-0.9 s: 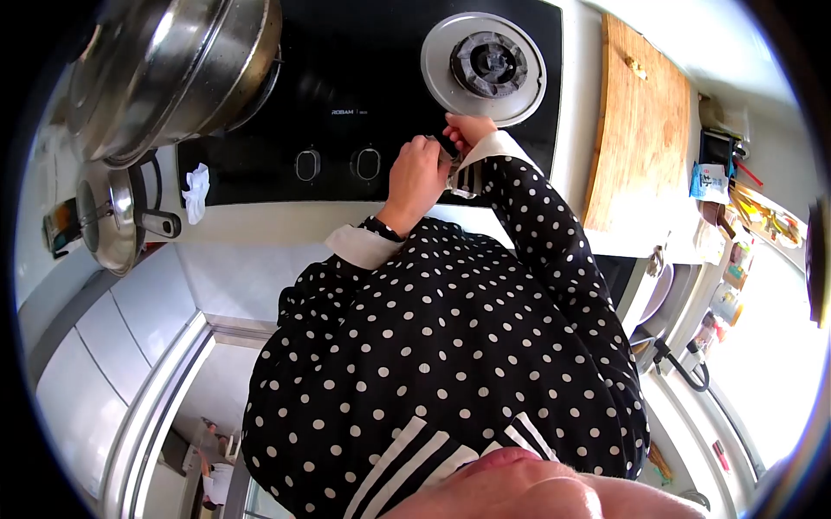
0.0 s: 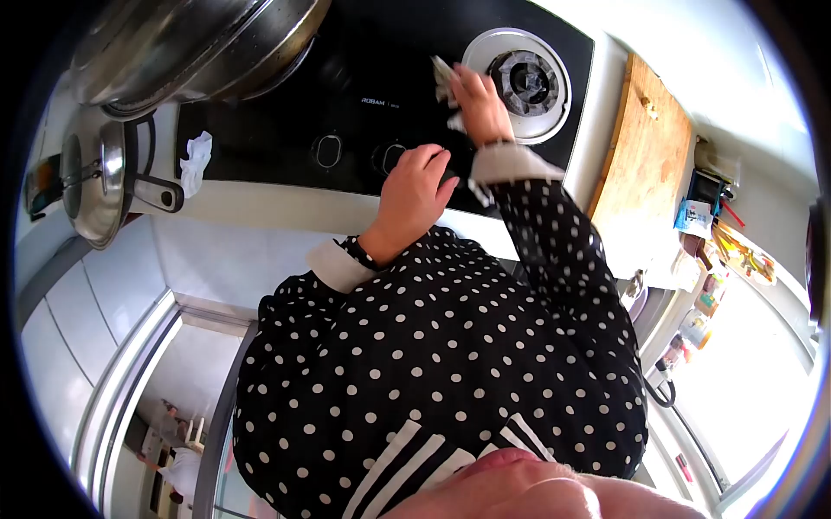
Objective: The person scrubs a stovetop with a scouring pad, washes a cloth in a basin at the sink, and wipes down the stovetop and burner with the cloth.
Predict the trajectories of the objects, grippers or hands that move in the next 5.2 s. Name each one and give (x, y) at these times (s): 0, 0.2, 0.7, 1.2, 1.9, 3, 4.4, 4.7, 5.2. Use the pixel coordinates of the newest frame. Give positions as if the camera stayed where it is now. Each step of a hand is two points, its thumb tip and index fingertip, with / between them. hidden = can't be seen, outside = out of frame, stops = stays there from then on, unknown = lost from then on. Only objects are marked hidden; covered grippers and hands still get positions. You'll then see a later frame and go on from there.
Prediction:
crumpled beige wiping cloth: (447, 83) (447, 88) (414, 74) (549, 170) (564, 42) (551, 19) (478, 1) (553, 15) outside
crumpled white tissue: (195, 163) (195, 163) (195, 163) (195, 163) (195, 163) (195, 163) (204, 150) (214, 163) (232, 148)
left hand: (453, 181)/(448, 155) (442, 176)/(436, 150) (423, 158)/(419, 138) (436, 161)/(435, 141) (376, 141)/(373, 122) (366, 154)/(361, 137) (206, 157)/(195, 151) (216, 166)/(208, 160) (233, 157)/(227, 144)
right hand: (463, 101)/(449, 75) (466, 111)/(457, 84) (440, 91)/(421, 73) (566, 196)/(557, 184) (565, 54)/(567, 54) (536, 34)/(542, 32) (485, 5)/(477, 1) (549, 11)/(550, 11) outside

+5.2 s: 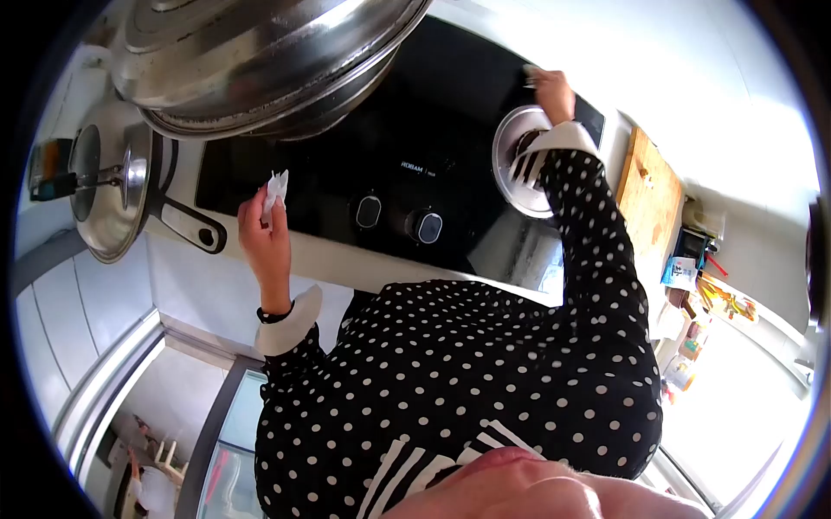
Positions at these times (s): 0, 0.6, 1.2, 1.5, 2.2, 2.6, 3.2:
crumpled beige wiping cloth: (532, 74) (493, 120) (497, 114) (479, 147) (461, 82) (431, 167) (500, 184)
crumpled white tissue: (275, 193) (296, 195) (299, 202) (299, 199) (280, 215) (276, 225) (313, 213)
left hand: (276, 203)/(269, 188) (299, 200)/(290, 185) (300, 207)/(293, 192) (301, 206)/(294, 189) (282, 220)/(274, 204) (279, 228)/(272, 213) (313, 216)/(308, 199)
right hand: (534, 75)/(527, 72) (496, 134)/(498, 128) (499, 127)/(501, 126) (486, 158)/(482, 155) (483, 95)/(458, 84) (464, 184)/(429, 181) (508, 206)/(495, 187)

